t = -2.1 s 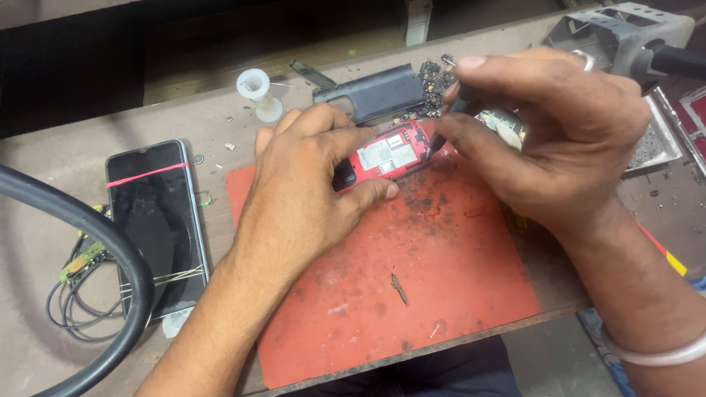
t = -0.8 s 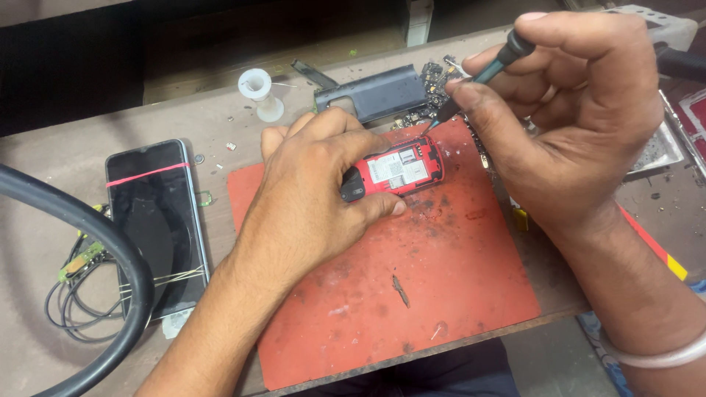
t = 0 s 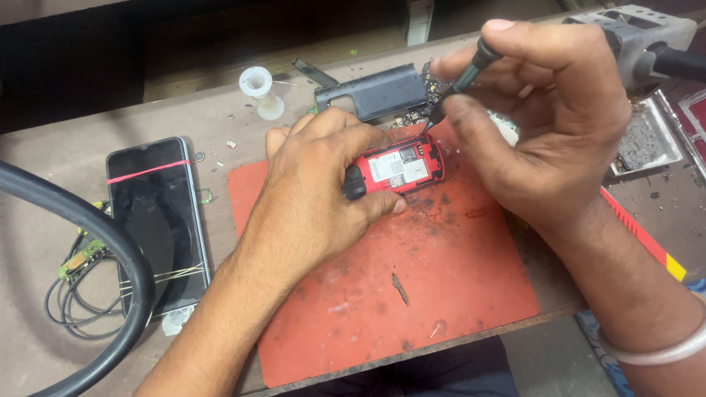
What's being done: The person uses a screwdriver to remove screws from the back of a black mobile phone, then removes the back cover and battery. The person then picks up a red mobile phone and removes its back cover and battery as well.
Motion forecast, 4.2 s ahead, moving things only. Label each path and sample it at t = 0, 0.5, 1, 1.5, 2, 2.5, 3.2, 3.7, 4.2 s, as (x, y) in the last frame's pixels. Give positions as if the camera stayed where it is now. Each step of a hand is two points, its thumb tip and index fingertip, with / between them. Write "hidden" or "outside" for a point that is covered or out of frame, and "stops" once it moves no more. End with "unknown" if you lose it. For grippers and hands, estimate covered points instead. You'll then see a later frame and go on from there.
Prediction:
red mobile phone: (389, 169) (390, 168) (390, 170) (389, 168) (391, 169) (398, 172) (388, 172) (388, 170) (394, 152)
teal and black screwdriver: (461, 85) (471, 86) (466, 88) (465, 86) (472, 85) (467, 81) (542, 7) (490, 67) (495, 73)
left hand: (403, 213)/(400, 140) (402, 212)/(389, 147) (400, 213)/(385, 150) (403, 212)/(387, 147) (401, 213)/(385, 149) (411, 217)/(397, 142) (401, 212)/(384, 146) (404, 212)/(393, 143) (395, 191)/(402, 124)
right hand: (459, 102)/(500, 51) (470, 100)/(515, 50) (476, 88)/(508, 47) (473, 93)/(500, 40) (476, 87)/(508, 25) (460, 93)/(542, 5) (558, 46)/(579, 14) (512, 65)/(516, 31) (436, 156)/(419, 114)

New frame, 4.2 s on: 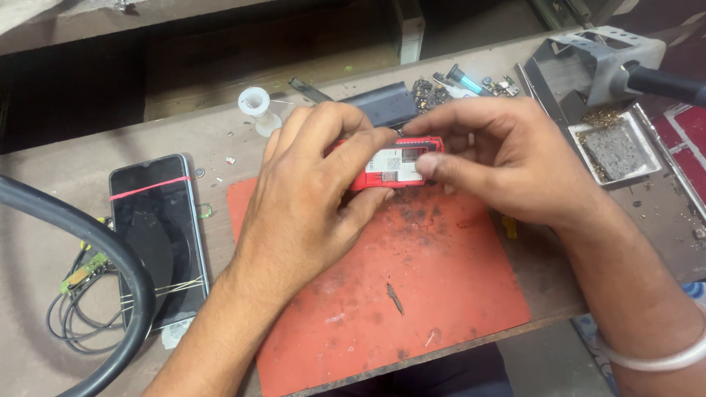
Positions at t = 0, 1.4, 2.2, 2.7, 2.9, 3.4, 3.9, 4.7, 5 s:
red mobile phone: (384, 163) (360, 137) (360, 147) (357, 148) (355, 151) (378, 157) (378, 158) (355, 156) (361, 159)
left hand: (386, 200)/(390, 136) (393, 164)/(324, 54) (402, 187)/(332, 73) (396, 191)/(332, 76) (399, 199)/(331, 81) (420, 218)/(355, 81) (416, 219)/(356, 84) (377, 174)/(321, 89) (380, 177)/(333, 95)
right hand: (424, 166)/(407, 126) (429, 191)/(427, 188) (420, 203)/(423, 200) (419, 203)/(429, 202) (418, 208)/(430, 203) (431, 178)/(418, 176) (432, 198)/(416, 186) (418, 196)/(400, 153) (427, 203)/(409, 161)

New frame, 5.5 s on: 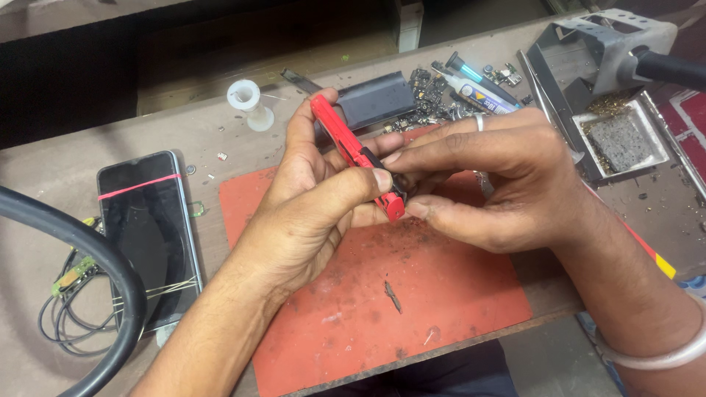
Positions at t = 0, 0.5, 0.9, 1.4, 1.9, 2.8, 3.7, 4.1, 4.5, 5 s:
red mobile phone: (356, 156) (355, 154) (351, 152) (342, 149) (349, 153) (353, 162) (318, 161) (336, 162) (357, 160) (354, 145)
dark phone front cover: (381, 165) (380, 165) (377, 163) (365, 161) (369, 161) (395, 109) (430, 75) (430, 81) (424, 84) (424, 84)
black phone keypad with white underside: hidden hidden hidden hidden hidden (376, 194) (338, 196) (352, 198) (363, 195) (370, 183)
left hand: (373, 172)/(327, 90) (374, 174)/(328, 88) (372, 172)/(320, 86) (364, 172)/(308, 84) (374, 184)/(318, 84) (361, 190)/(318, 75) (322, 149)/(306, 101) (340, 158)/(322, 100) (316, 126)/(333, 86) (330, 130)/(311, 57)
right hand: (423, 201)/(403, 162) (418, 199)/(398, 156) (417, 204)/(380, 144) (413, 198)/(384, 148) (409, 210)/(392, 163) (474, 105)/(456, 84) (496, 67)/(509, 21) (496, 60)/(494, 50) (440, 95)/(446, 71) (378, 203)/(383, 146)

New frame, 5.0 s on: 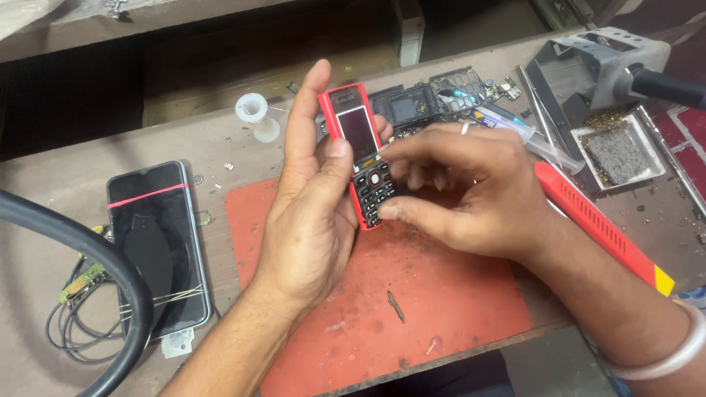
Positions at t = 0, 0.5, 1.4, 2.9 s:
red mobile phone: (360, 156) (360, 151) (346, 148) (381, 138)
black phone keypad with white underside: (375, 193) (381, 190) (456, 81) (461, 87)
left hand: (337, 141)/(319, 70) (335, 140)/(311, 69) (325, 136)/(299, 67) (363, 153)/(369, 112)
right hand: (383, 212)/(387, 156) (390, 211)/(393, 159) (469, 100)/(464, 103) (427, 155)/(407, 136)

